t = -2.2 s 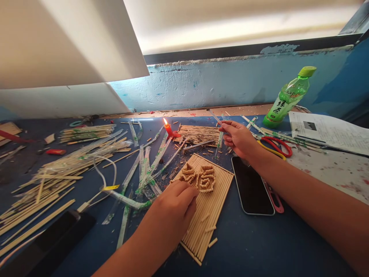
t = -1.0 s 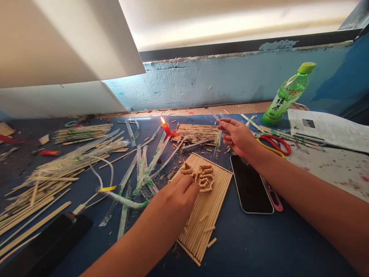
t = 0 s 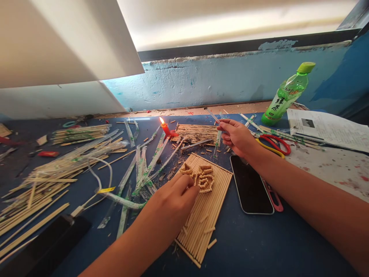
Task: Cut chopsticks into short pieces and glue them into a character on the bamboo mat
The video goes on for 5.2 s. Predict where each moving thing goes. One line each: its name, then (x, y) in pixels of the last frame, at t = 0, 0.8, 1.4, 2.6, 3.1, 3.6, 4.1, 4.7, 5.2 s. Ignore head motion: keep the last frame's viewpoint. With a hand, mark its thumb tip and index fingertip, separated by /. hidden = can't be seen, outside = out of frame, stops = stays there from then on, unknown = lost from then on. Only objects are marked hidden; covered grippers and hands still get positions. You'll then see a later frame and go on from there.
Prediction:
left hand: (190, 195)/(198, 198) (197, 193)/(200, 198) (192, 194)/(199, 199) (188, 196)/(198, 197) (188, 195)/(198, 197) (195, 194)/(201, 196) (198, 195)/(203, 194) (193, 197)/(197, 203) (200, 230)/(206, 234)

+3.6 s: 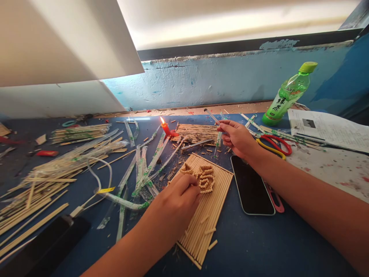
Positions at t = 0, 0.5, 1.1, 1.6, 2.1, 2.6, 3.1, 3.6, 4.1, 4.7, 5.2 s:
translucent hot glue stick: (216, 120) (216, 120) (215, 120) (214, 121) (214, 121) (204, 121) (173, 121) (174, 122) (173, 122) (173, 121) (196, 116)
left hand: (196, 195)/(201, 197) (198, 196)/(204, 195) (193, 198)/(198, 204) (201, 231)/(207, 235) (198, 220)/(207, 226) (168, 139)/(167, 140) (166, 140)/(165, 139) (167, 142)/(169, 142) (169, 142)/(168, 145) (166, 141)/(167, 141) (167, 141)/(166, 141)
right hand: (219, 125)/(219, 125) (219, 124)/(219, 125) (218, 125)/(219, 126) (217, 127)/(218, 127) (218, 126)/(218, 126) (208, 124)/(208, 126) (179, 124)/(178, 125) (178, 124)/(179, 125) (178, 124)/(178, 125) (178, 123)/(178, 124) (201, 120)/(200, 119)

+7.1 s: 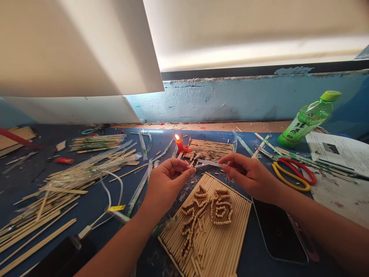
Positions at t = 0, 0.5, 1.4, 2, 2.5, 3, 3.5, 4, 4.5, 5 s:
translucent hot glue stick: (212, 163) (211, 166) (223, 152) (225, 151) (225, 150) (224, 152) (223, 154) stops
short chopstick piece: (192, 167) (194, 170) (192, 171) (199, 186) (201, 187) (208, 184) hidden hidden hidden (210, 162)
left hand: (196, 170)/(189, 167) (198, 172)/(190, 169) (195, 172)/(190, 171) (197, 185)/(200, 184) (202, 187)/(201, 187) (209, 183)/(209, 187) (212, 188)/(204, 189) (214, 183)/(205, 190) (213, 191)/(205, 194) (214, 163)/(204, 170)
right hand: (225, 170)/(219, 167) (224, 171)/(218, 169) (230, 153)/(229, 156) (230, 155)/(229, 156) (231, 154)/(229, 155) (230, 154)/(227, 155) (229, 157)/(225, 157) stops

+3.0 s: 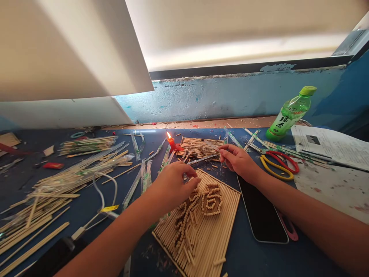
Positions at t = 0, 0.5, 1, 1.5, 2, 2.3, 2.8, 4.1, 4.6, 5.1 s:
short chopstick piece: (198, 179) hidden hidden hidden (200, 158) (197, 156) (187, 142) (204, 215) stops
left hand: (199, 178)/(199, 182) (203, 183)/(196, 184) (205, 178)/(196, 186) (203, 185)/(196, 189) (203, 159)/(195, 166) (201, 156)/(198, 161) (188, 146)/(187, 146) (200, 219)/(208, 224) (200, 217)/(208, 223) (202, 217)/(208, 221)
right hand: (219, 150)/(217, 151) (219, 153)/(216, 153) (218, 153)/(216, 154) (218, 154)/(215, 155) (217, 154)/(215, 155) stops

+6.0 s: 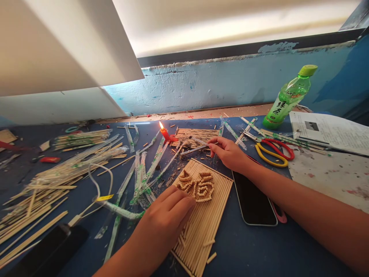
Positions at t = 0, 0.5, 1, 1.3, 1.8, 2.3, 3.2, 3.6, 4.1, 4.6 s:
translucent hot glue stick: (202, 142) (202, 142) (202, 142) (203, 142) (202, 142) (202, 142) (211, 135) (213, 112) (253, 85) (248, 90)
left hand: (190, 206)/(198, 208) (192, 203)/(196, 206) (190, 202)/(196, 205) (191, 202)/(199, 208) (192, 206)/(200, 207) (191, 203)/(197, 209) (187, 185)/(187, 179) (217, 169)/(217, 177) (63, 132)/(75, 168) unknown
right hand: (209, 146)/(207, 147) (209, 146)/(207, 147) (209, 146)/(207, 147) (209, 146)/(207, 147) (209, 146)/(207, 147) (209, 146)/(207, 147) (214, 137)/(211, 141) (223, 121)/(219, 126) (256, 97)/(253, 99) (250, 102)/(249, 104)

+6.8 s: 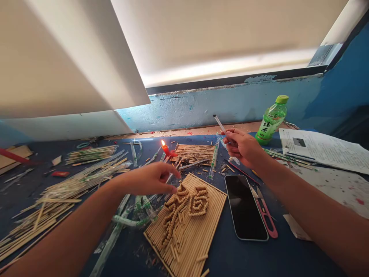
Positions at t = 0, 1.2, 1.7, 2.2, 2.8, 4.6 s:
translucent hot glue stick: (221, 126) (220, 128) (214, 141) (216, 151) (220, 164) (220, 164)
left hand: (180, 198)/(180, 185) (104, 132)/(89, 132) (156, 181)/(153, 180) (145, 183)/(127, 204) (129, 161)/(118, 185) (167, 187)/(164, 193)
right hand: (226, 133)/(224, 135) (224, 135)/(222, 136) (216, 146)/(218, 148) (210, 168)/(207, 165) (188, 214)/(193, 219) (195, 197)/(196, 202)

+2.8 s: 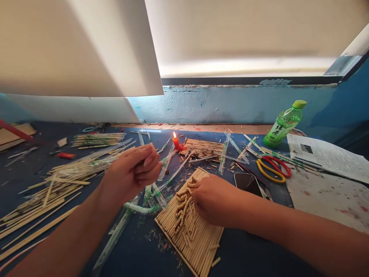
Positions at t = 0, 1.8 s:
left hand: (154, 146)/(144, 168) (184, 177)/(180, 182)
right hand: (200, 204)/(205, 210) (208, 189)/(210, 194)

